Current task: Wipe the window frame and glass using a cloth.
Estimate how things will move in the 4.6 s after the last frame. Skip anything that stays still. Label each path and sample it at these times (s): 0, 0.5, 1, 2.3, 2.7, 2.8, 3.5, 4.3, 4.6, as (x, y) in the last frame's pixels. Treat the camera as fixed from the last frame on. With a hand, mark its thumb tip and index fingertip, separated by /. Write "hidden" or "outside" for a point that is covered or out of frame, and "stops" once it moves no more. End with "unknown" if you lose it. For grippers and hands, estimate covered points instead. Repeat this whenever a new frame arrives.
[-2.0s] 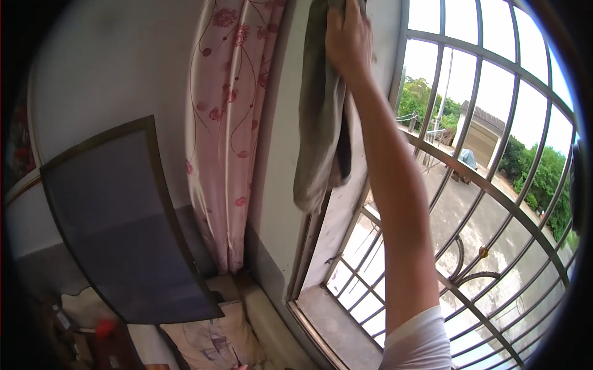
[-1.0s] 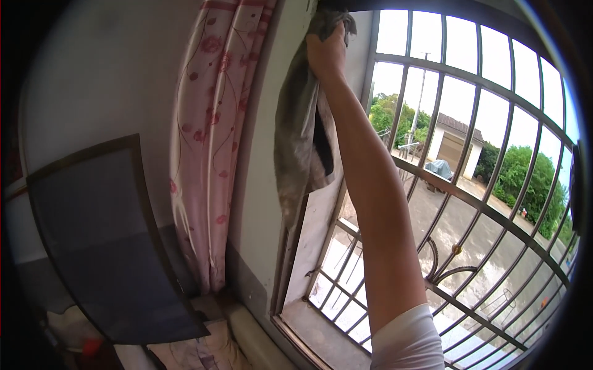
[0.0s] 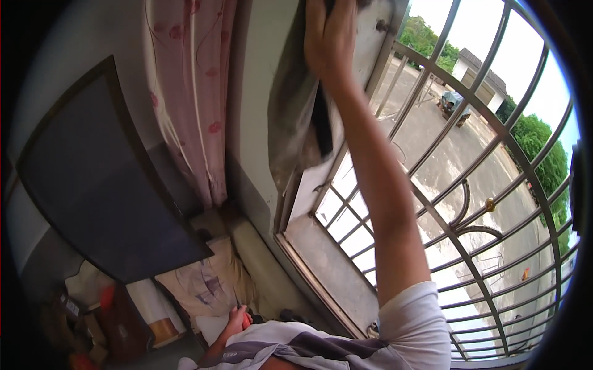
gray cloth: (295, 111) (292, 220) (306, 184) (292, 227) (310, 244) (317, 243) (331, 260) (336, 258) (337, 258)
red-handled screwdriver: (239, 305) (227, 319) (230, 314) (220, 329) (222, 326) (224, 323) (286, 296) (247, 314) (246, 310)
left hand: (245, 307)/(245, 308) (231, 317)/(233, 320) (234, 314)/(235, 316) (224, 329)/(226, 330) (226, 326)/(227, 327) (229, 324)/(230, 325) (282, 296)/(287, 297) (246, 308)/(249, 313) (245, 306)/(248, 311)
right hand: (311, 3)/outside (285, 234)/(290, 220) (311, 193)/(315, 176) (293, 243)/(293, 233) (326, 243)/(326, 243) (333, 250)/(333, 247) (291, 309)/(293, 297) (307, 269)/(314, 262) (341, 285)/(341, 280)

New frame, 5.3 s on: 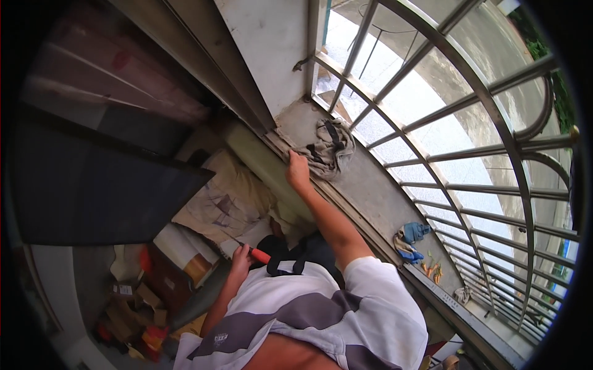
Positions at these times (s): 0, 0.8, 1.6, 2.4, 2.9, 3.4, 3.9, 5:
red-handled screwdriver: (246, 248) (252, 251) (298, 196) (295, 163) (298, 160) (292, 163) (299, 160) (290, 152)
left hand: (246, 244)/(249, 248) (250, 248)/(253, 251) (288, 200)/(294, 200) (250, 257)/(251, 257) stops
right hand: (293, 162)/(292, 151) (300, 166)/(296, 158) (302, 211)/(306, 195) (299, 174)/(304, 162) (299, 173)/(305, 161) (292, 177)/(299, 165) (303, 169)/(305, 163) (289, 160)/(293, 157)

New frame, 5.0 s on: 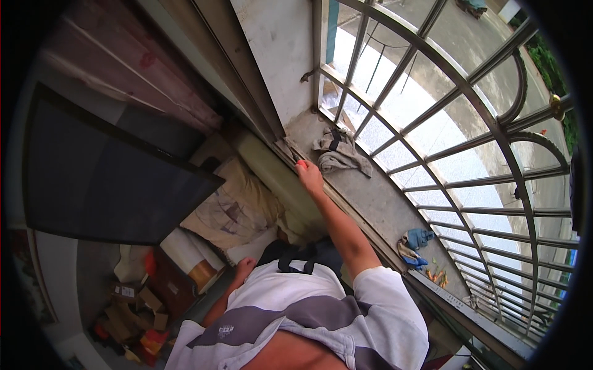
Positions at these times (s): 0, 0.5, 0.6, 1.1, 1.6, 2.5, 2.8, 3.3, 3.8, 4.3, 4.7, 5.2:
red-handled screwdriver: (298, 159) (300, 161) (297, 162) (295, 160) (295, 153) (294, 142) (298, 146) (292, 144) (294, 151) (304, 165) (301, 165) (300, 167)
right hand: (298, 166)/(301, 164) (299, 167)/(300, 167) (297, 167)/(297, 168) (295, 163)/(293, 165) (297, 160)/(299, 155) (300, 148)/(303, 150) (303, 151)/(305, 152) (300, 153)/(301, 154) (299, 156)/(300, 156) (305, 172)/(311, 168) (302, 176)/(308, 171) (301, 178)/(308, 172)

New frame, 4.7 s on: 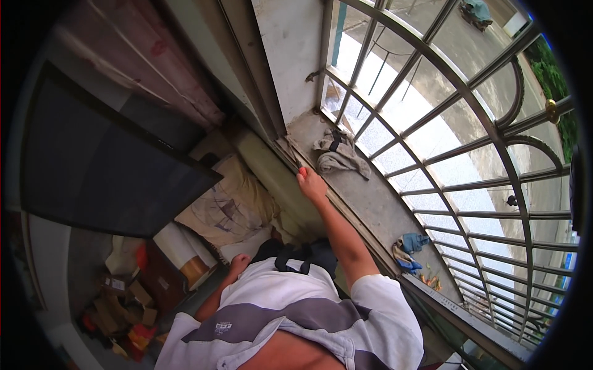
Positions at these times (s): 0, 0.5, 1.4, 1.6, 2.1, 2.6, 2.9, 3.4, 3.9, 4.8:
right hand: (299, 175)/(305, 170) (299, 176)/(305, 171) (303, 176)/(309, 170) (301, 181)/(307, 174) (292, 181)/(300, 176) (293, 185)/(300, 180) (294, 183)/(302, 178) (293, 182)/(298, 181) (302, 185)/(308, 181) (304, 184)/(310, 179)

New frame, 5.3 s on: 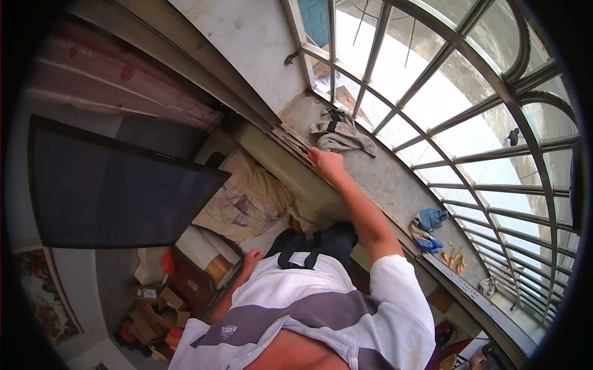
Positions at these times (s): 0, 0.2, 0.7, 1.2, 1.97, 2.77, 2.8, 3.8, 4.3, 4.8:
red-handled screwdriver: (307, 151) (305, 150) (303, 161) (299, 161) (286, 152) (302, 160) (306, 161) (340, 183) (329, 185) (339, 187)
right hand: (313, 161)/(312, 152) (313, 162)/(313, 152) (309, 173)/(311, 164) (303, 173)/(306, 164) (290, 161)/(292, 155) (313, 173)/(314, 165) (315, 174)/(316, 166) (351, 195)/(351, 188) (335, 200)/(338, 189) (348, 199)/(347, 191)

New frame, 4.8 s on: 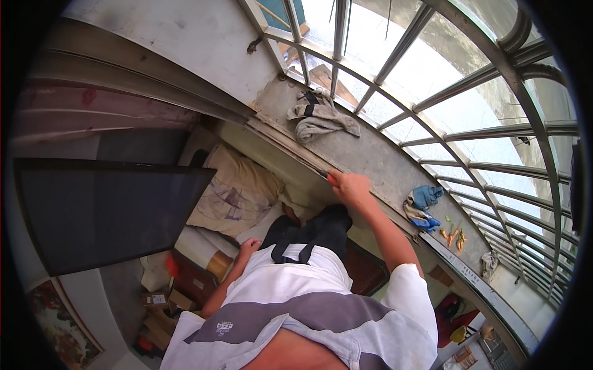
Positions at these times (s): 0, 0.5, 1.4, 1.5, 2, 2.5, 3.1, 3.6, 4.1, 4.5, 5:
red-handled screwdriver: (324, 174) (315, 166) (299, 163) (288, 155) (302, 166) (296, 156) (286, 155) (277, 149) (271, 149) (270, 149) (275, 147)
right hand: (335, 186)/(333, 177) (326, 173)/(325, 169) (307, 175)/(310, 168) (296, 170)/(299, 161) (309, 179)/(311, 169) (307, 164)/(307, 157) (293, 168)/(294, 156) (286, 162)/(287, 151) (278, 161)/(281, 153) (274, 161)/(279, 156) (279, 156)/(285, 152)

